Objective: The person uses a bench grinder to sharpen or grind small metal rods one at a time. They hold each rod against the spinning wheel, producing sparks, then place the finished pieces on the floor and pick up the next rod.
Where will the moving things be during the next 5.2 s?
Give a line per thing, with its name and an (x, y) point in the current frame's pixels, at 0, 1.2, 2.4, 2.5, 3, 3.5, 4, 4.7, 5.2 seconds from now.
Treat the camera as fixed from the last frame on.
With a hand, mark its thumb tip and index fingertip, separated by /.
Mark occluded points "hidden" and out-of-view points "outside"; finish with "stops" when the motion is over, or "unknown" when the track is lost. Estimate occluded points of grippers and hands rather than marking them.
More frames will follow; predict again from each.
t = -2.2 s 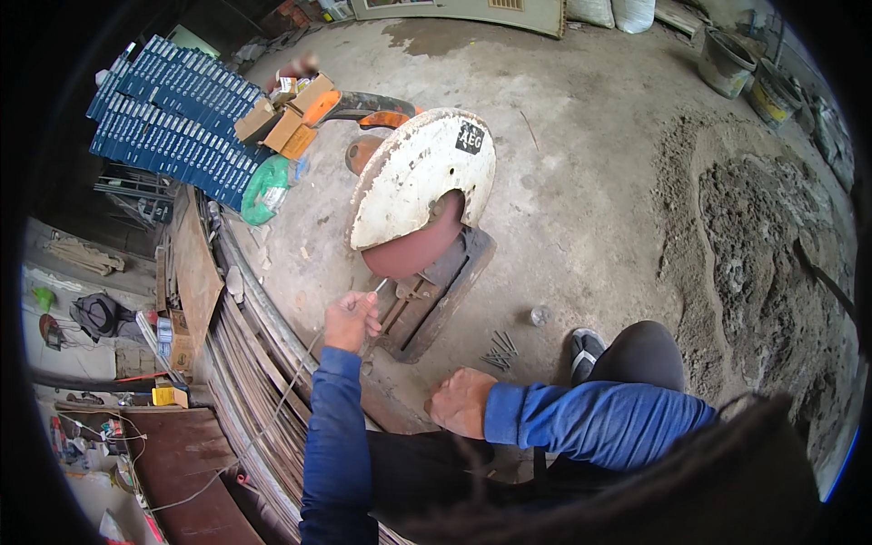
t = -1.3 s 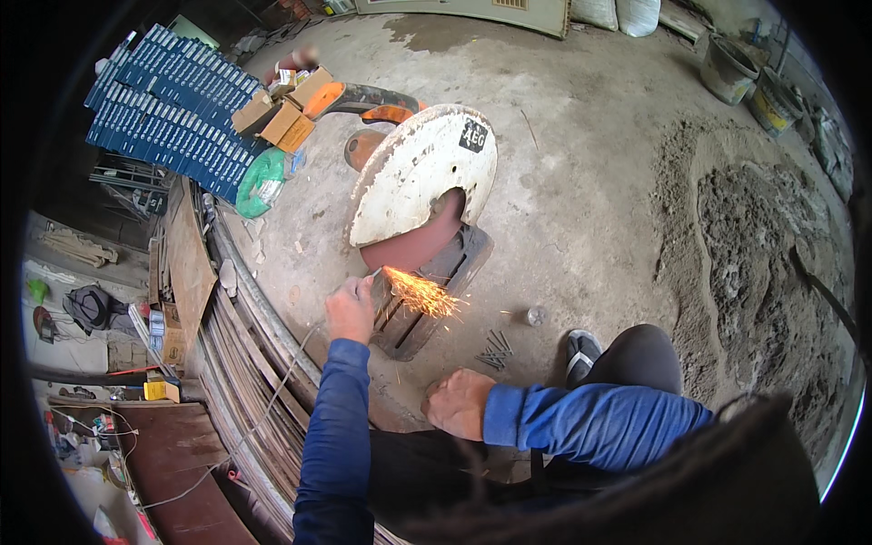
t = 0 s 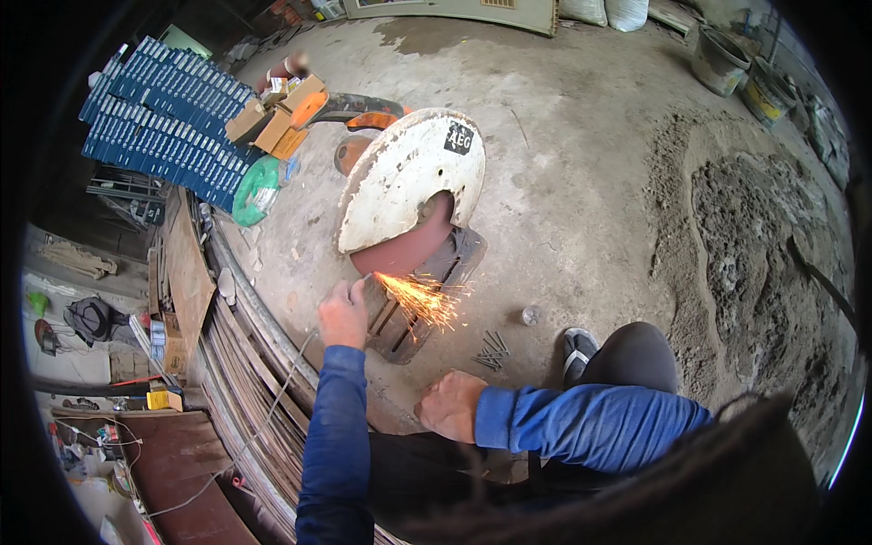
short thin metal rod: (365, 278) (374, 289) (512, 322) (513, 327) (518, 351) stops
short thin metal rod: hidden hidden hidden hidden hidden hidden (449, 332) (366, 283) (367, 279)
left hand: (359, 282)/(352, 291) (370, 298)/(366, 298) (505, 328)/(501, 329) (493, 339)/(489, 343) (497, 351)/(495, 349) (498, 345)/(498, 346) (442, 335)/(439, 333) (361, 291)/(359, 295) (362, 285)/(357, 293)
right hand: (440, 419)/(441, 415) (442, 423)/(440, 418) (418, 441)/(420, 430) (419, 445)/(421, 434) (429, 442)/(431, 430) (432, 433)/(434, 421) (432, 426)/(435, 420) (443, 412)/(442, 405) (449, 414)/(445, 408)

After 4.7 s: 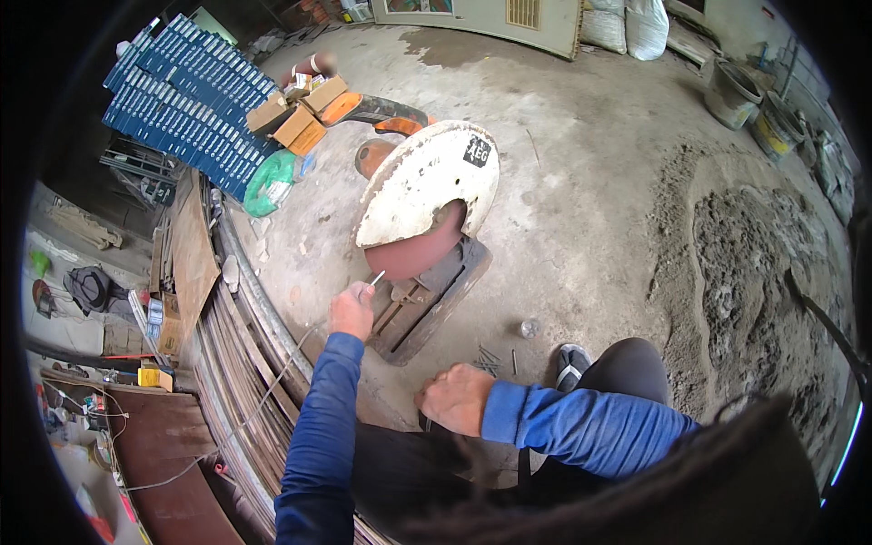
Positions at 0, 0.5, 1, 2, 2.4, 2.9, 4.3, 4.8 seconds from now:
right hand: (439, 409)/(438, 403) (445, 412)/(441, 407) (450, 410)/(447, 404) (444, 439)/(444, 432) (435, 428)/(435, 422) stops

